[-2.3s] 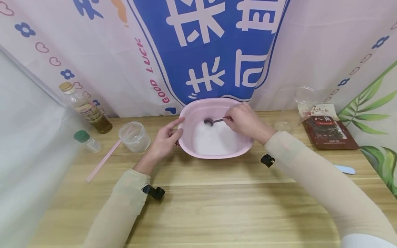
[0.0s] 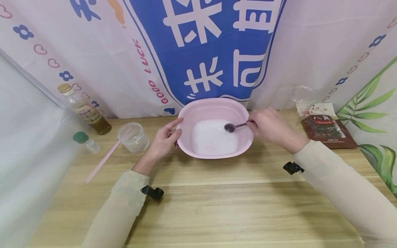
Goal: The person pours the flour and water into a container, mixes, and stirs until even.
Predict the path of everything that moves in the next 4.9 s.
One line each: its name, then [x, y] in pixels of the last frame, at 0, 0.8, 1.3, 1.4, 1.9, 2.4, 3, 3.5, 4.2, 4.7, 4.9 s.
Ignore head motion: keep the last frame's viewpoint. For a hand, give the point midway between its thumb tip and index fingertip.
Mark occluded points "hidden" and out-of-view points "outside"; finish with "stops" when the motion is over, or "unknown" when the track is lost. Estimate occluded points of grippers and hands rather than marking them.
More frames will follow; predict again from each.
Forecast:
dark purple long-handled spoon: [241, 125] [230, 140] [233, 128] [228, 133] [215, 141] [231, 122] [215, 139] [224, 132] [234, 135] [240, 124] [238, 129]
right hand: [243, 125] [234, 137] [233, 130] [229, 134] [220, 139] [230, 123] [218, 138] [226, 132] [238, 134] [239, 124] [238, 128]

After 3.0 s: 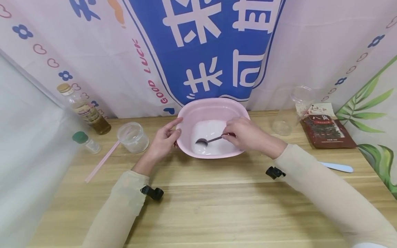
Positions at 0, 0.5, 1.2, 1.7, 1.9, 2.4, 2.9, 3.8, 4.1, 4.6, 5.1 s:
dark purple long-handled spoon: [214, 139] [223, 132] [234, 135] [239, 124] [237, 129] [241, 133] [249, 134] [281, 140] [288, 156] [281, 167] [278, 168]
right hand: [217, 138] [226, 132] [237, 134] [238, 124] [238, 128] [246, 136] [257, 138] [292, 147] [298, 163] [287, 171] [281, 176]

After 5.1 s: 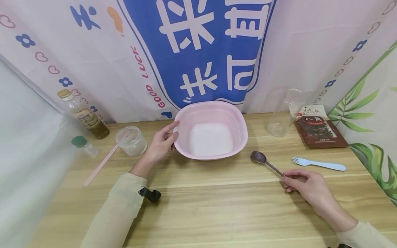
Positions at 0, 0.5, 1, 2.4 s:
left hand: [174, 127] [173, 127] [173, 127] [162, 119]
right hand: [277, 176] [272, 176] [272, 178] [256, 124]

